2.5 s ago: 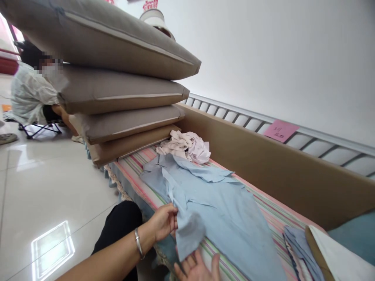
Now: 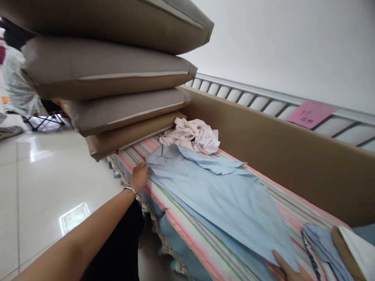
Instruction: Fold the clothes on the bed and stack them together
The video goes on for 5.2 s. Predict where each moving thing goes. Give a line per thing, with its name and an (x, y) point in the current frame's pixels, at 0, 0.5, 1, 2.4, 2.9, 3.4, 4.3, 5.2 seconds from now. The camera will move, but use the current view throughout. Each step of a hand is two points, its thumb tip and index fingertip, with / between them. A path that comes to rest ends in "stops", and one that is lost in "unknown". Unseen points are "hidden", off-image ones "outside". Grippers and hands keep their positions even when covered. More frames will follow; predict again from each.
light blue collared shirt: (217, 199) (212, 198) (210, 196) (205, 188) (204, 194) (202, 184) (191, 176) (187, 181)
left hand: (148, 172)/(148, 169) (147, 173)/(153, 168) (153, 170)/(158, 172) (186, 194)/(190, 185) (185, 193)/(190, 184) (203, 192)/(207, 186) (206, 179)/(210, 175) (205, 176)/(203, 178)

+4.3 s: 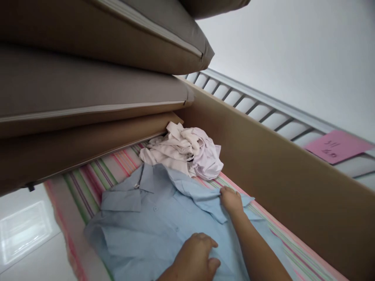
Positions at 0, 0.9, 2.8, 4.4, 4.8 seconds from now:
light blue collared shirt: (182, 226) (176, 251) (210, 271) (183, 249) (172, 240)
left hand: (217, 265)/(220, 246) (212, 247)/(208, 251) outside (225, 269)/(223, 263) (225, 280)/(219, 271)
right hand: (224, 195)/(220, 193) (254, 267)/(244, 255) outside unknown

